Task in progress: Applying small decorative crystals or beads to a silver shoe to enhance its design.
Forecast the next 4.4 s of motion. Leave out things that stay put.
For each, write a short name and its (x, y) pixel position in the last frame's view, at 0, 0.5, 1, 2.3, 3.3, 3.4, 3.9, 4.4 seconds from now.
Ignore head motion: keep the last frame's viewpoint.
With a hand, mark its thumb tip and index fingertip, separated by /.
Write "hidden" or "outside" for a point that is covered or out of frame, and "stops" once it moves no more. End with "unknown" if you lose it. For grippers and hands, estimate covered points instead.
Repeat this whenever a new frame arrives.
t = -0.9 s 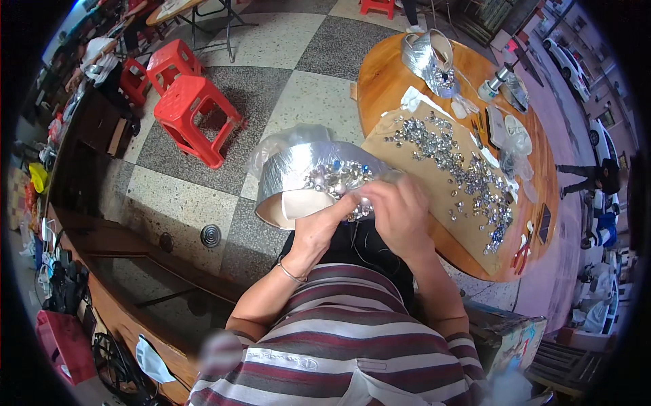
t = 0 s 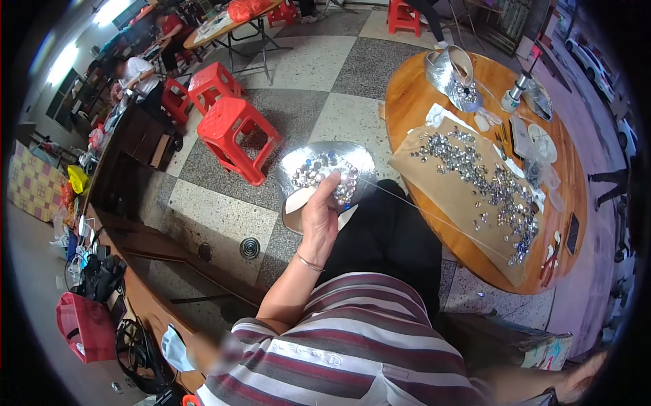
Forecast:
silver shoe upper with crystals: (323, 181) (263, 177) (250, 183) (359, 171) (351, 172) (349, 173) (337, 174) (333, 177)
needle with thin thread: (454, 289) (477, 320) (483, 330) (448, 180) (375, 173) (372, 174) (376, 173) (380, 184)
left hand: (337, 174)/(331, 164) (269, 170)/(270, 167) (241, 170)/(245, 169) (373, 176)/(367, 166) (373, 178)/(368, 171) (369, 177)/(365, 170) (359, 175)/(354, 168) (353, 177)/(347, 170)

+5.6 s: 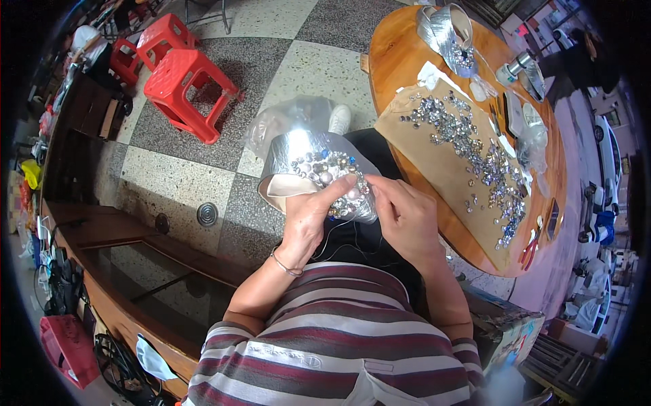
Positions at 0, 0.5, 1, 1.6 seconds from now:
needle with thin thread: (365, 179) (369, 185) (363, 183) (383, 188)
left hand: (352, 180)/(341, 162) (356, 189)/(345, 171) (354, 193)/(343, 166) (359, 191)/(353, 173)
right hand: (379, 194)/(373, 181) (381, 196)/(377, 183) (377, 198)/(371, 183) (388, 200)/(391, 190)

